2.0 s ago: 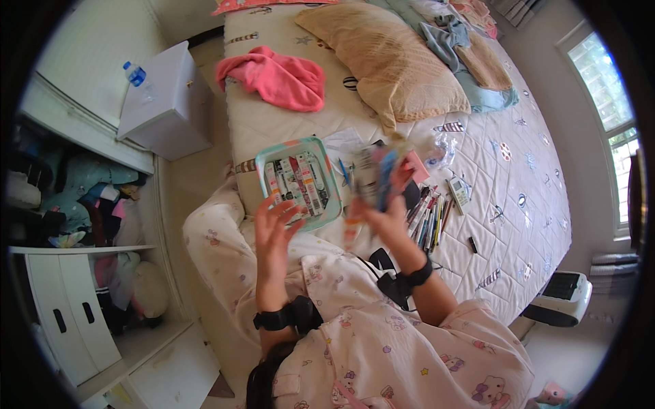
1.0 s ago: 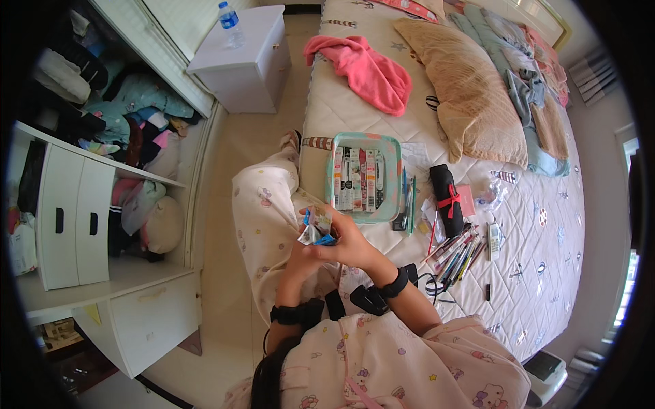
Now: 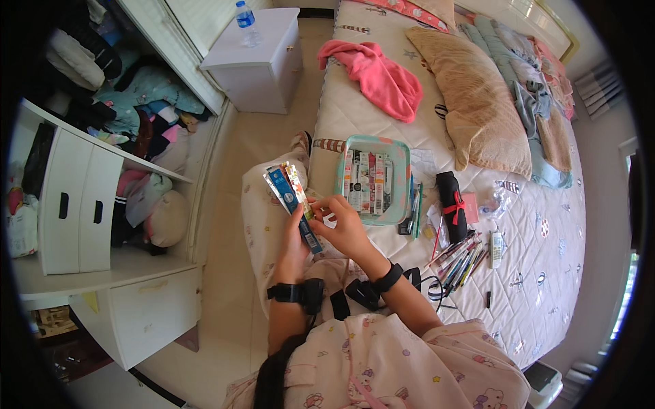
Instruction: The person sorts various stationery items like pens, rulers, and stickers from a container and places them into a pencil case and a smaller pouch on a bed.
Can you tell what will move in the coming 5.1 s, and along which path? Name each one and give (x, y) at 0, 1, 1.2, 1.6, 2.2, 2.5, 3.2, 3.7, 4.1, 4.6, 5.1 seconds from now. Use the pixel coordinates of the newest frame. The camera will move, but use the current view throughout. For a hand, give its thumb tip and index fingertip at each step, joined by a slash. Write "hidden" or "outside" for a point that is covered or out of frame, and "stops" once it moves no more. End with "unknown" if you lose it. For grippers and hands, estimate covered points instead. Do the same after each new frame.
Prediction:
bunch of pen refill packets: (294, 202) (304, 205) (306, 204) (304, 204) (308, 202) (305, 204) (302, 205) (303, 202) (302, 204) (300, 201) (302, 199)
yellow-green refill packet: (300, 192) (365, 166) (363, 176) (350, 179) (343, 180) stops
red-brown refill packet: hidden hidden hidden hidden hidden hidden (349, 170) (359, 180) stops
dark blue refill packet: (293, 207) (306, 208) (307, 205) (306, 207) (309, 206) (307, 208) (306, 210) (307, 208) (305, 209) (307, 206) (331, 190)
left hand: (296, 201)/(312, 199) (319, 207)/(323, 208) (317, 204)/(323, 207) (316, 204)/(324, 211) (312, 201)/(326, 205) (314, 202)/(327, 197) (317, 207)/(322, 205) (317, 207)/(321, 205) (315, 205)/(323, 204) (314, 207)/(320, 200) (315, 205)/(322, 198)
right hand: (316, 224)/(320, 208) (366, 173)/(368, 176) (363, 175)/(365, 178) (353, 185)/(360, 186) (347, 184)/(353, 184) (324, 219)/(328, 212) (360, 179)/(361, 180) (367, 186)/(368, 185) (362, 183)/(368, 182) (317, 227)/(323, 214) (333, 211)/(339, 205)

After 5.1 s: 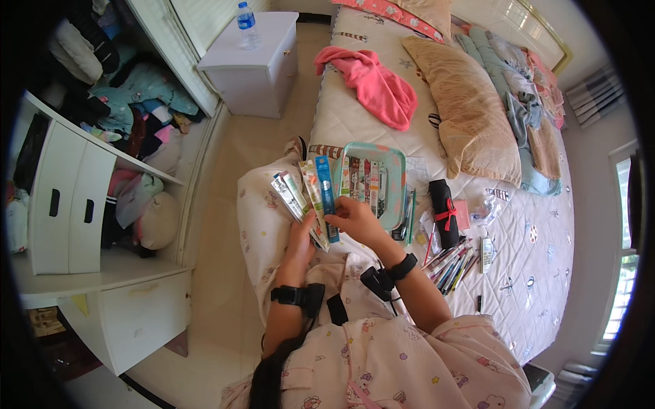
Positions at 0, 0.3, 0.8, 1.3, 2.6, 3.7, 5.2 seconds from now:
dark blue refill packet: (327, 196) (324, 196) (350, 186) (364, 186) stops
green and orange refill packet: (313, 199) (308, 204) (304, 206) (307, 205) (315, 207) (364, 181) (370, 192)
pale green and white refill packet: hidden hidden (296, 206) (298, 205) (307, 210) (308, 212) (329, 218)
left hand: (310, 211)/(317, 204) (313, 214)/(317, 207) (313, 213)/(318, 210) (315, 212)/(318, 209) (317, 216)/(319, 207) (323, 216)/(327, 213) (324, 219)/(326, 213)
right hand: (329, 217)/(335, 211) (328, 217)/(332, 211) (353, 194)/(338, 195) (365, 192)/(368, 191) (322, 212)/(321, 209) (368, 174)/(367, 173) (332, 217)/(336, 208)

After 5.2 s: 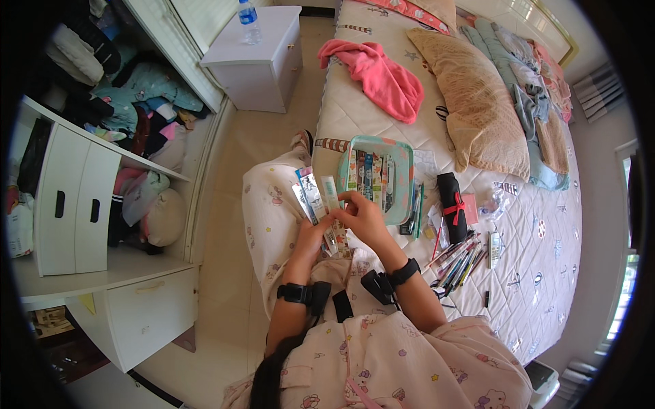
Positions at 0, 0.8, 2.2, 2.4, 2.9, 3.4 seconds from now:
pale green and white refill packet: (335, 213) (404, 172) (384, 183) stops
right hand: (338, 212)/(342, 202) (397, 185)/(400, 175) (382, 187)/(382, 176) (381, 190)/(381, 181) (381, 192)/(382, 189) (337, 213)/(341, 206)

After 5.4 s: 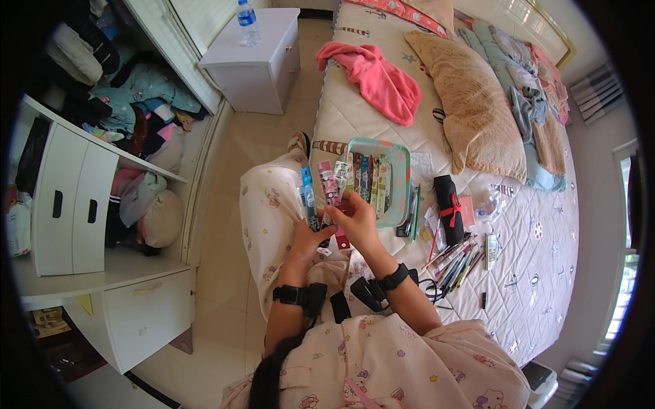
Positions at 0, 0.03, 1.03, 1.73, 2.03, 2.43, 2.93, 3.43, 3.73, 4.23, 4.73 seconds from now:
bunch of pen refill packets: (310, 202) (310, 202) (329, 202) (323, 199) (321, 198) (319, 197) (333, 203) hidden hidden hidden hidden
pink refill packet: (334, 204) (337, 204) (350, 204) (348, 187) (362, 176) stops
black and white refill packet: (334, 197) (325, 198) (333, 202) (327, 201) (325, 201) (324, 200) (337, 206) (367, 202) (376, 189) stops
light blue refill packet: (308, 196) (307, 196) (324, 203) (316, 201) (313, 201) (311, 200) (326, 204) (349, 193) (378, 172) (381, 178) (401, 168)
left hand: (333, 222)/(331, 214) (333, 221)/(331, 214) (341, 224)/(343, 226) (339, 222)/(342, 219) (337, 221)/(340, 219) (335, 218)/(339, 219) (339, 220)/(341, 224) (353, 215)/(350, 214) (370, 198)/(365, 199) (362, 198)/(356, 191) (368, 189)/(370, 198)
right hand: (334, 205)/(337, 196) (335, 206)/(339, 197) (353, 209)/(351, 194) (344, 207)/(348, 201) (363, 179)/(363, 179) (361, 186)/(362, 183) (341, 214)/(346, 215) (365, 211)/(371, 212) (396, 202)/(395, 199) (407, 205)/(404, 201) (402, 204)/(400, 201)

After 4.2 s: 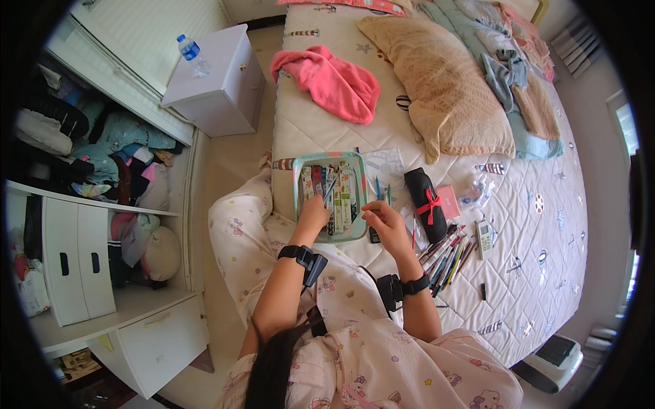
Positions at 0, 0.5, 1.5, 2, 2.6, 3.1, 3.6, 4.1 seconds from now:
light blue refill packet: (327, 195) (332, 188) (302, 196) (300, 205) (302, 205) (290, 202) stops
white and orange barcode packet: hidden (326, 196) (281, 229) (298, 217) (295, 217) (277, 226) (318, 239) (319, 226)
left hand: (329, 209)/(322, 203) (327, 203)/(332, 210) (274, 221)/(286, 220) (314, 227)/(299, 223) (309, 228)/(302, 225) (283, 224)/(289, 228) (303, 243)/(307, 233) (305, 230)/(305, 211)
right hand: (368, 213)/(365, 210) (360, 215)/(359, 211) (325, 183)/(325, 190) (310, 191)/(317, 200) (314, 203)/(316, 201) (307, 188)/(312, 194) (346, 209)/(326, 225) (340, 233)/(338, 228)

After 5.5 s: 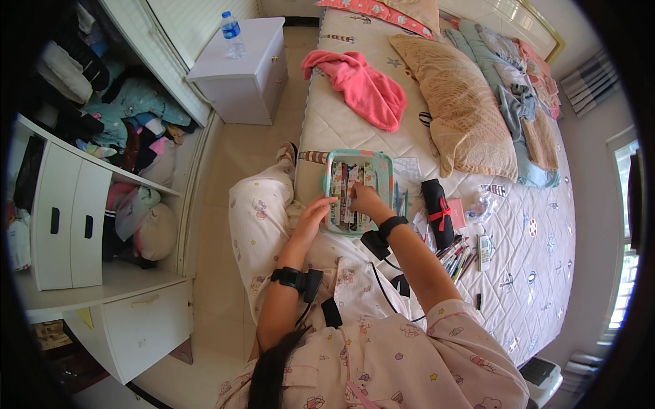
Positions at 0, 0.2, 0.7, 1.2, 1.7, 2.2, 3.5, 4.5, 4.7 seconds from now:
left hand: (328, 206)/(337, 201) (328, 206)/(337, 202) (328, 206)/(336, 202) (328, 206)/(336, 202) (327, 206)/(336, 201) (326, 206)/(335, 201) (327, 210)/(334, 202) (297, 210)/(300, 203) (299, 209)/(302, 202)
right hand: (351, 208)/(355, 196) (350, 209)/(353, 184) (353, 211)/(348, 180) (355, 209)/(355, 201) (357, 174)/(360, 162) (353, 175)/(352, 166) (376, 191)/(375, 185) (424, 240)/(435, 235) (451, 259)/(476, 254)

